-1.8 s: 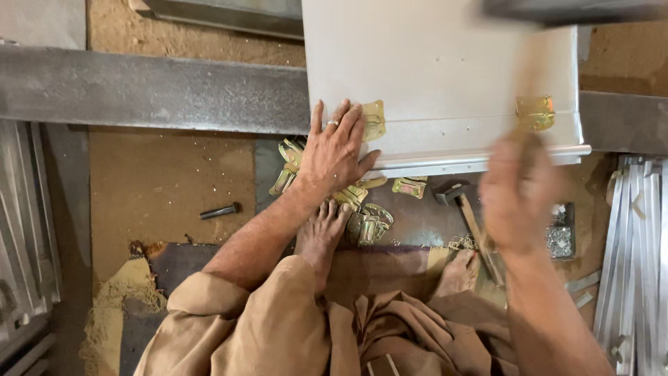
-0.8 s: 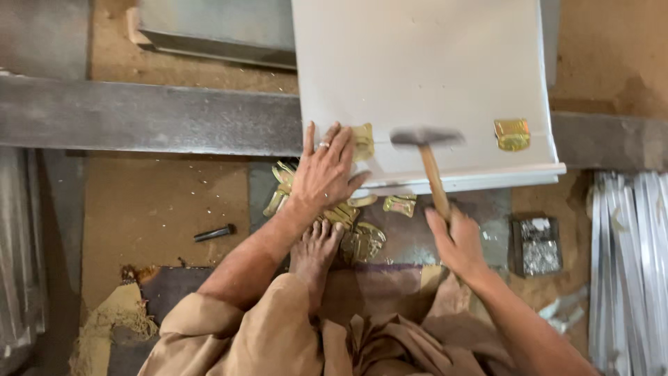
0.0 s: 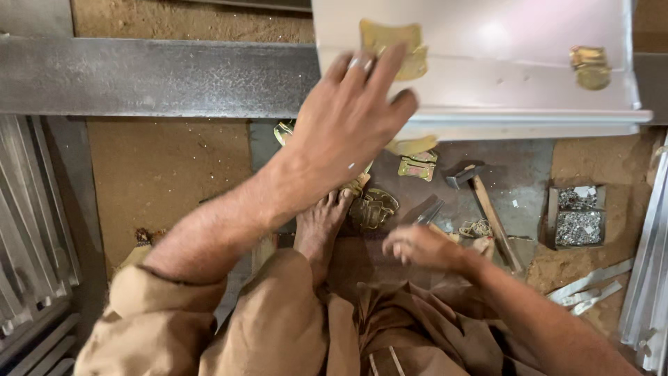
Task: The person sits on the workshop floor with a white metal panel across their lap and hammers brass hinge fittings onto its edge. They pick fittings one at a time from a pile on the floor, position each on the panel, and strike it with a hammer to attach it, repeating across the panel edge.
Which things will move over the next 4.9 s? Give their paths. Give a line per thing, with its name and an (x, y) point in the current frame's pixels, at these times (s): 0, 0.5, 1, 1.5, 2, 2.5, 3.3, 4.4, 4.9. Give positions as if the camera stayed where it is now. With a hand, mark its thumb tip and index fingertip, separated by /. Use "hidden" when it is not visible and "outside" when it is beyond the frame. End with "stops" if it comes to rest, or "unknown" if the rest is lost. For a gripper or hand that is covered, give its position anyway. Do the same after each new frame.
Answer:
long wooden-handled hammer: (433, 225) (433, 235) (433, 235) (434, 234) (393, 104) (391, 100) outside (434, 112) (489, 250)
white metal panel with two brass latches: (475, 37) (552, 23) (479, 33) (471, 47) (474, 43) (475, 33) (473, 13) outside outside
left hand: (379, 114)/(385, 98) (435, 42)/(447, 29) (380, 133)/(391, 113) (369, 146)/(379, 129) (371, 149)/(382, 130) (370, 146)/(382, 129) (370, 143)/(382, 125) (370, 146)/(384, 126) (374, 124)/(373, 95)
right hand: (405, 248)/(389, 250) (379, 79)/(376, 67) (435, 207)/(447, 191) (459, 246)/(471, 246) (428, 153)/(441, 152) (429, 148)/(442, 149) (541, 121)/(506, 130) (435, 148)/(447, 146) (509, 279)/(519, 279)

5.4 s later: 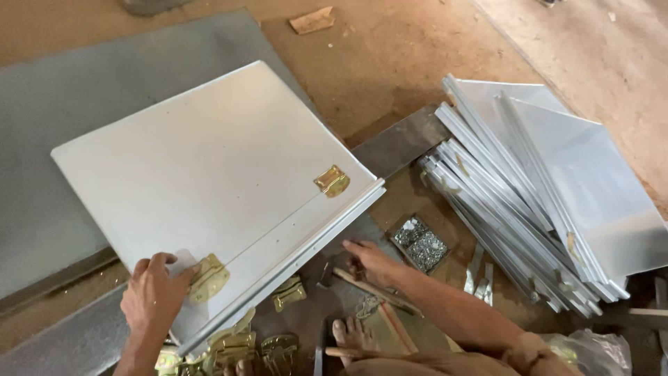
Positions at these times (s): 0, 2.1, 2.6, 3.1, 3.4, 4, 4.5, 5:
white metal panel with two brass latches: (214, 188) outside outside outside hidden hidden hidden hidden
white metal panel: (584, 183) (584, 183) (584, 183) (584, 183) (584, 183) (593, 182) (546, 167) (205, 158)
left hand: (194, 272)/(171, 263) outside outside outside outside (207, 281)/(191, 248) (233, 257)/(220, 226) (195, 240)/(218, 228)

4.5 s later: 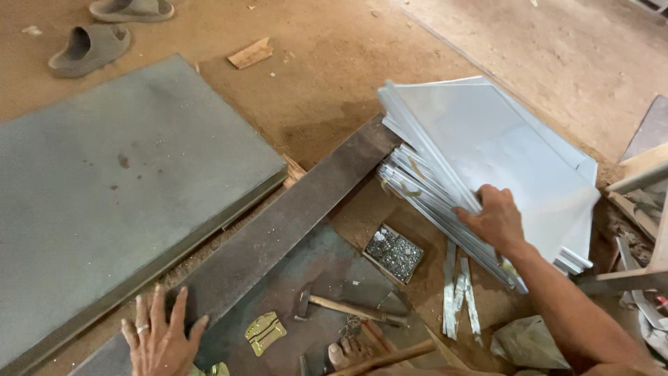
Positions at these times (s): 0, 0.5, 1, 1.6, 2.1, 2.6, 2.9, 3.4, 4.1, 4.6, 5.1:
long wooden-handled hammer: (376, 362) (376, 362) (376, 362) (376, 362) (376, 362) (376, 362) (376, 362) (376, 362) (376, 362) (354, 370) (353, 368)
white metal panel: (496, 162) (147, 219) (88, 282) (111, 337) (136, 330) stops
brass latch fitting: hidden hidden hidden hidden hidden hidden outside (221, 281) (229, 276) (229, 268) (213, 271)
left hand: (205, 318)/(184, 287) (144, 319)/(172, 296) outside outside (276, 374)/(291, 331) (276, 367)/(261, 339) outside/(274, 363) (214, 292)/(203, 274) (239, 297)/(212, 263) (241, 288)/(219, 264) (222, 284)/(199, 270)
right hand: (455, 211)/(476, 200) (258, 313)/(251, 274) (200, 361)/(197, 322) (265, 320)/(255, 310) (400, 268)/(396, 260) (405, 262)/(411, 260) (417, 253)/(417, 252) (417, 246)/(418, 251) (358, 294)/(364, 280) (364, 371)/(371, 353) (358, 371)/(366, 357)

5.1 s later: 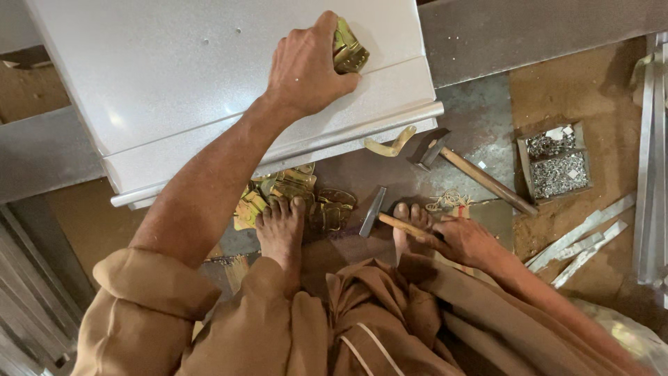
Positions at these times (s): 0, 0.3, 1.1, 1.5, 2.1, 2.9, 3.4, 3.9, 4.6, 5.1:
long wooden-handled hammer: (415, 232) (437, 242) (437, 242) (437, 242) (437, 242) (437, 242) (437, 242) (437, 242) (426, 172) (414, 93)
white metal panel: (235, 57) (235, 57) (235, 57) (235, 57) (235, 57) (192, 55) (161, 58) (190, 67) (189, 75) (117, 76)
brass latch fitting: (349, 49) (354, 50) (363, 73) (365, 73) (365, 75) (351, 23) (335, 19) (334, 64) (340, 62) (340, 63)
left hand: (350, 75)/(333, 37) (363, 87)/(343, 34) (345, 107)/(347, 73) (348, 108)/(350, 72) (362, 145)/(347, 66) (288, 112)/(328, 73) (279, 103)/(319, 62) (305, 131)/(331, 110) (328, 110)/(334, 91) (329, 89)/(336, 83)
right hand: (423, 242)/(435, 234) (443, 204)/(457, 198) (489, 182)/(496, 175) (490, 180)/(493, 174) (502, 180)/(490, 170) (425, 153)/(426, 154) (370, 88)/(369, 64) (421, 216)/(431, 209) (446, 202)/(460, 207) (433, 143)/(458, 148)

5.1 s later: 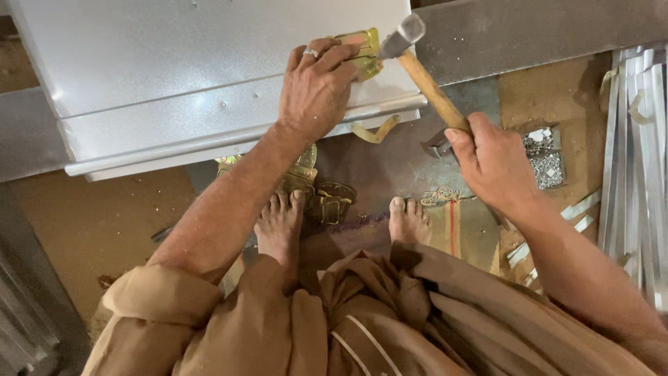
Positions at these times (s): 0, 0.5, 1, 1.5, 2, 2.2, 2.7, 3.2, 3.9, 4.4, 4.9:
long wooden-handled hammer: (428, 87) (440, 83) (418, 89) (439, 69) (435, 82) (423, 80) (452, 71) (443, 76) (476, 108) (438, 104) outside
left hand: (345, 79)/(352, 73) (344, 78)/(350, 76) (341, 76)/(351, 71) (343, 78)/(353, 69) (339, 81)/(354, 71) (341, 79)/(358, 67) (339, 83)/(354, 73) (342, 80)/(351, 76) (342, 76)/(352, 74) (342, 77)/(356, 74) (334, 78)/(325, 42)
right hand: (445, 134)/(466, 139) (447, 129)/(468, 134) (440, 134)/(463, 136) (449, 126)/(467, 130) (443, 132)/(464, 134) (441, 131)/(463, 133) (451, 128)/(468, 128) (469, 129)/(475, 139) (481, 136)/(485, 133) (463, 145)/(476, 144) outside

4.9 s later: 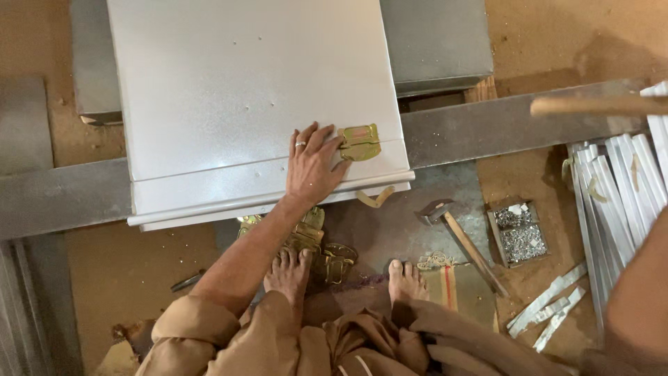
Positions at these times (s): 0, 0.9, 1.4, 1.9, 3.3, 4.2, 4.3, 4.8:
long wooden-handled hammer: (595, 106) (399, 280) (418, 294) (418, 294) (404, 220) (407, 169) (390, 178) (386, 180)
white metal panel: (258, 96) (258, 96) (279, 132) (263, 130) (286, 165) (277, 153) stops
brass latch fitting: (359, 142) (359, 142) (373, 137) (393, 113) (370, 151) stops
left hand: (344, 162)/(339, 137) (348, 165)/(343, 141) (312, 191)/(339, 167) (314, 178)/(352, 139) (358, 213)/(346, 150) (361, 207)/(348, 149) stops
right hand: outside/(659, 101) (422, 300)/(424, 293) (430, 250)/(429, 249) (377, 173)/(377, 151) (425, 251)/(431, 246) (418, 207)/(426, 197) (414, 211)/(423, 201) (409, 214)/(421, 207)

